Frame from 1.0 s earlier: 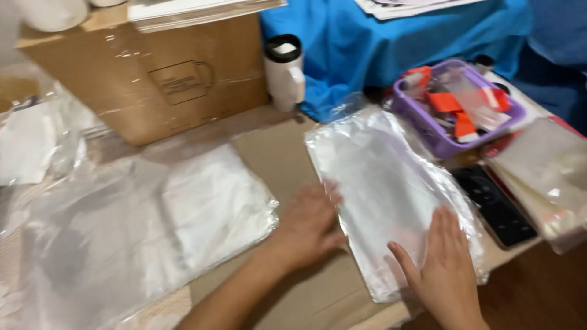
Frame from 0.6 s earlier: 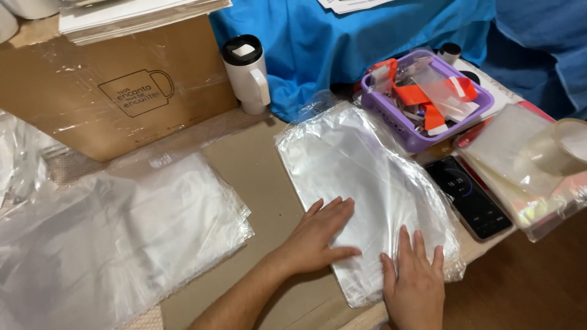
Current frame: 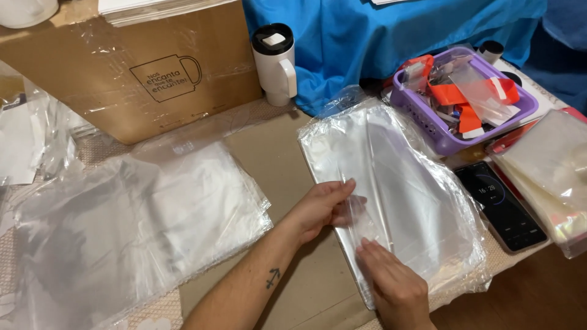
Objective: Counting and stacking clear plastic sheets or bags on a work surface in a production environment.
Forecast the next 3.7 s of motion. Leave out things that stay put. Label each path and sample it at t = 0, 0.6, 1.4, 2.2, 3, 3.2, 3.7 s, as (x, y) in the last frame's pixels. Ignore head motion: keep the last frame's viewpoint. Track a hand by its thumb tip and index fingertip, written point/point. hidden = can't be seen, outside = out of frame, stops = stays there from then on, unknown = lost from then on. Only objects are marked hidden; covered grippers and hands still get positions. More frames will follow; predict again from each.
clear plastic bag: (360, 197) (357, 191) (362, 193) (360, 191) (359, 189) (353, 193) (347, 192)
left hand: (353, 187)/(357, 190) (355, 207)/(347, 205) (357, 206)/(342, 210) (353, 211)/(356, 210) (352, 209)/(343, 211) (347, 203)/(335, 210) (352, 193)/(352, 203)
right hand: (365, 264)/(360, 250) (483, 247)/(511, 210) (484, 202)/(471, 183) (492, 236)/(493, 197) (497, 243)/(544, 214) (496, 246)/(547, 222) (492, 248)/(535, 225)

